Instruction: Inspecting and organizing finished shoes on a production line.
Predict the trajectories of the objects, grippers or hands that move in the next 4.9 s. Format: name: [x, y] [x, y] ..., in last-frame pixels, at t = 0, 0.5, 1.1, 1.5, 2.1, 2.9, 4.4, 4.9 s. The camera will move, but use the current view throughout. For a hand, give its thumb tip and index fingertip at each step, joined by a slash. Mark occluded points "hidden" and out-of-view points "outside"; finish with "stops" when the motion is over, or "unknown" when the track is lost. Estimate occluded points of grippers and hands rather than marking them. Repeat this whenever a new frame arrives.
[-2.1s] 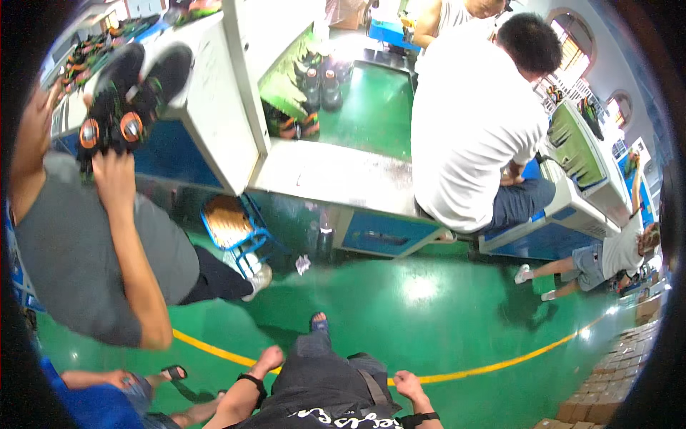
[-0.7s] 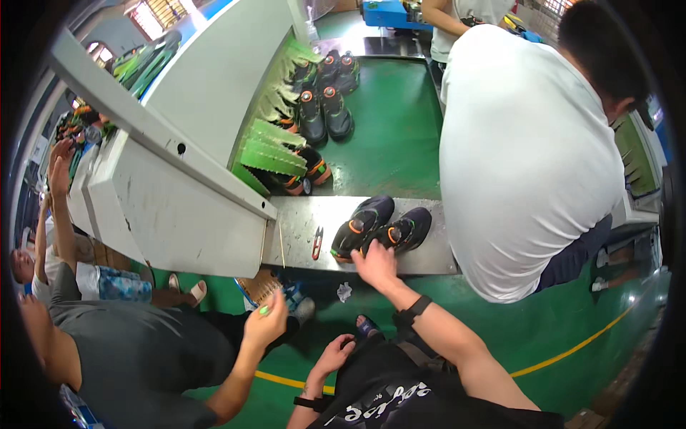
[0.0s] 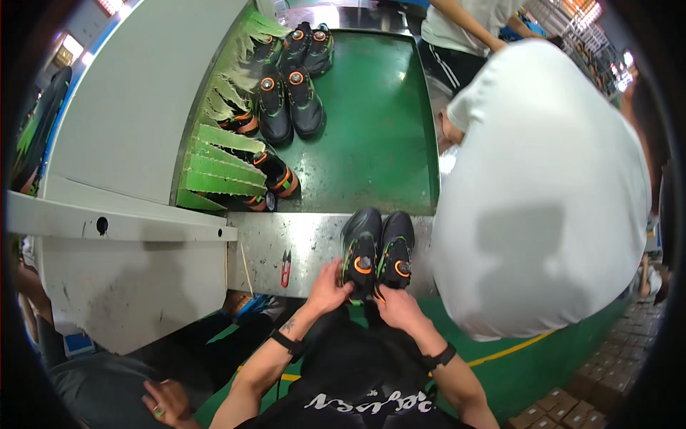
pair of black dial sneakers: [378, 253] [378, 239] [378, 239] [376, 253] [390, 357] [493, 392] [651, 176] hidden
left hand: [351, 284]/[341, 260] [327, 290]/[327, 280] [298, 297]/[299, 290] [322, 285]/[324, 277] [362, 354]/[381, 319] [527, 388]/[519, 375] [560, 297]/[554, 293] [564, 301]/[558, 296]
right hand: [379, 298]/[382, 293] [319, 230]/[318, 219] [270, 191]/[275, 185] [374, 289]/[390, 283] [400, 390]/[407, 379] [474, 418]/[484, 405] [646, 192]/[647, 185] [657, 212]/[659, 202]

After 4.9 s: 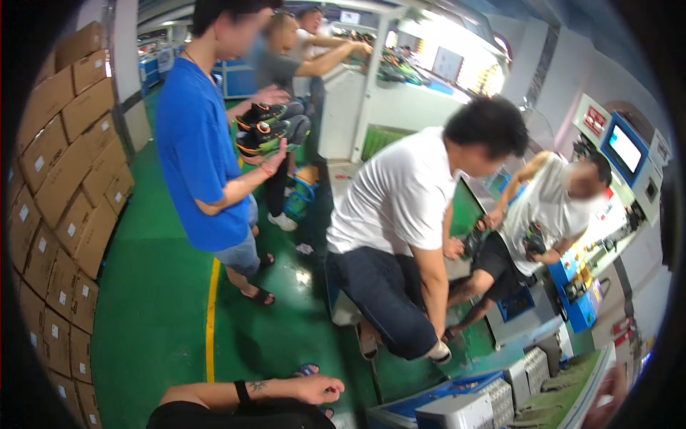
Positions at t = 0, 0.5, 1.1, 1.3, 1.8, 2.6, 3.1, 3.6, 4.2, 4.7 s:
pair of black dial sneakers: hidden hidden [288, 71] [288, 71] [288, 71] [349, 156] [356, 171] [311, 126] [304, 111] [300, 144]
left hand: [338, 397]/[341, 392] [257, 353]/[262, 345] [225, 322]/[228, 316] [233, 319]/[233, 312] [258, 292]/[259, 286] [267, 222]/[270, 219] [279, 207]/[280, 206] [296, 158]/[302, 164] [288, 130]/[308, 152] [278, 156]/[296, 173]
right hand: [576, 401]/[588, 381] [321, 348]/[331, 341] [232, 306]/[235, 304] [247, 300]/[249, 298] [281, 274]/[285, 271] [342, 184]/[342, 191] [350, 196]/[347, 198] [307, 200]/[309, 203] [275, 221]/[287, 214] [273, 254]/[285, 241]

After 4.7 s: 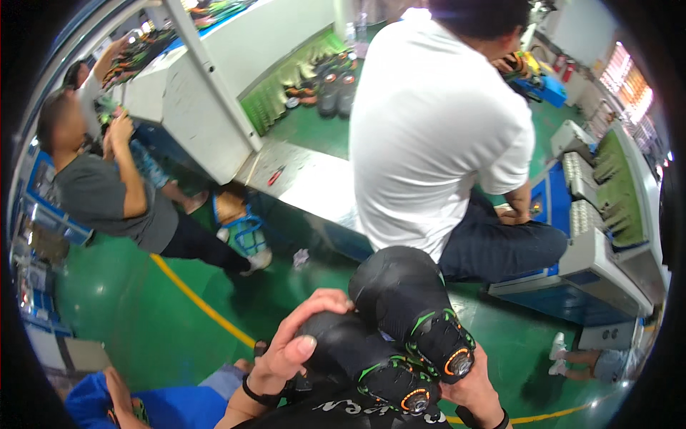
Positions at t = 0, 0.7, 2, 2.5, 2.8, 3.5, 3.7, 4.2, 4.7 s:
pair of black dial sneakers: [391, 332] [417, 329] hidden hidden hidden hidden hidden hidden hidden
left hand: [311, 344]/[344, 309] [379, 280]/[426, 272] [550, 334]/[547, 325] [573, 319]/[570, 311] [568, 322]/[565, 315] [408, 394]/[402, 394] [390, 421]/[392, 422] [383, 382]/[379, 381] [354, 354]/[349, 351]
right hand: [431, 374]/[428, 357] [426, 399]/[431, 380] unknown

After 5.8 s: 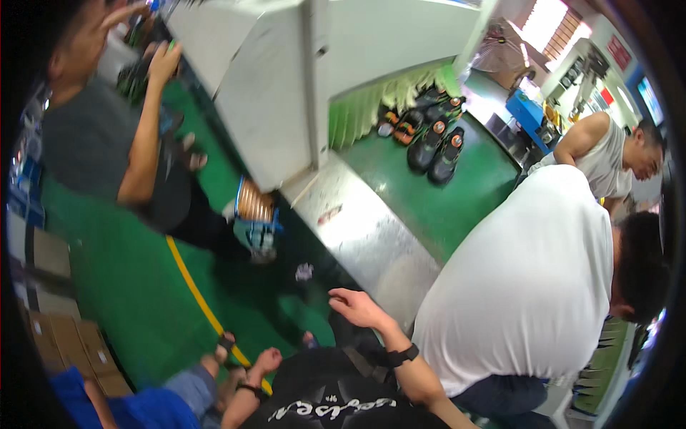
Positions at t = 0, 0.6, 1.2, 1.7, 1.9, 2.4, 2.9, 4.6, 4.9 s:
black sneaker with orange dial: [447, 156] [447, 156] [444, 163] [420, 165] [376, 184] [360, 199] [369, 227] [353, 216] [352, 218]
black sneaker with orange dial: [427, 146] [427, 146] [425, 152] [397, 187] [392, 206] [392, 214] [400, 246] [396, 220] [396, 220]
left hand: [280, 358]/[281, 356] [288, 284]/[288, 281] [258, 286]/[259, 290] [293, 237]/[295, 237] [323, 211]/[326, 206] [343, 226]/[343, 197] [343, 242]/[353, 220] [360, 163]/[400, 174] [365, 168]/[388, 184]
right hand: [334, 303]/[332, 294] [432, 149]/[437, 150] [441, 136]/[451, 142] [416, 183]/[419, 183] [378, 218]/[381, 219] [373, 239]/[375, 238] [373, 265]/[376, 271] [352, 185]/[368, 169] [362, 186]/[370, 175]

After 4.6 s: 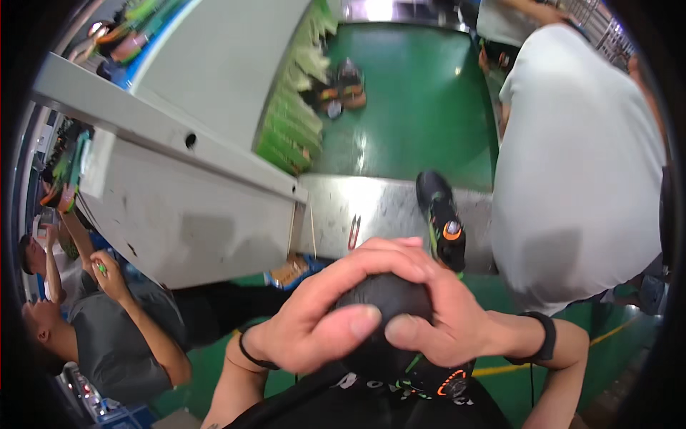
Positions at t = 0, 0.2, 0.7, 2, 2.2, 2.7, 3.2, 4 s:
black sneaker with orange dial: [402, 332] [364, 286] [378, 338] [187, 422] [217, 404] [188, 395] [257, 359] [273, 330]
left hand: [373, 329]/[427, 266] [373, 277]/[411, 253] [371, 344]/[410, 312] [359, 335]/[406, 310] [366, 307]/[402, 287] [315, 327]/[381, 266] [336, 317]/[392, 261] [344, 297]/[390, 247]
right hand: [383, 341]/[374, 260] [388, 306]/[377, 246] [361, 363]/[363, 287] [345, 354]/[348, 278] [349, 342]/[360, 278] [356, 348]/[362, 267] [359, 343]/[367, 268] [361, 333]/[363, 254]

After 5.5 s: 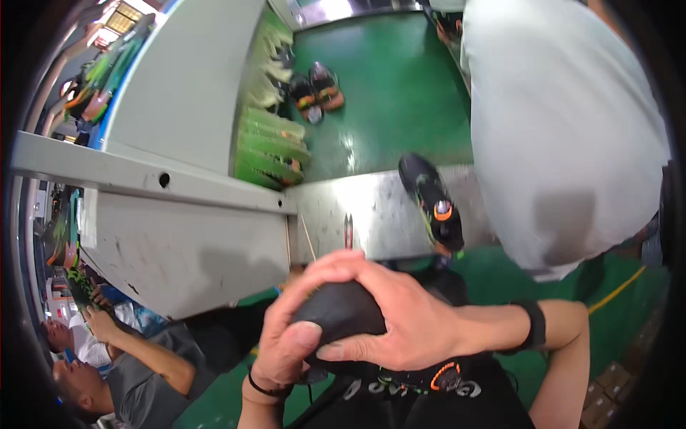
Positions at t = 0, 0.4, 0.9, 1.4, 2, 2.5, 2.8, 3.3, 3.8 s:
black sneaker with orange dial: [359, 327] [376, 235] [382, 206] [374, 189] stops
black sneaker with orange dial: [432, 202] [432, 202] [432, 202] [422, 210] [361, 275] [357, 264] [323, 261] [339, 293] [343, 265]
left hand: [310, 334]/[354, 267] [386, 318]/[337, 248] [383, 247]/[374, 214] [357, 224]/[352, 199] [270, 284]/[323, 225] [287, 307]/[316, 234] [284, 267]/[307, 216] [274, 279]/[329, 235] [280, 212]/[320, 198]
right hand: [325, 348]/[321, 274] [367, 165]/[388, 165] [399, 210]/[422, 178] [446, 254]/[465, 215] [443, 303]/[450, 280] [429, 300]/[441, 274] [403, 337]/[389, 302] [318, 219]/[311, 221] [406, 309]/[396, 240]

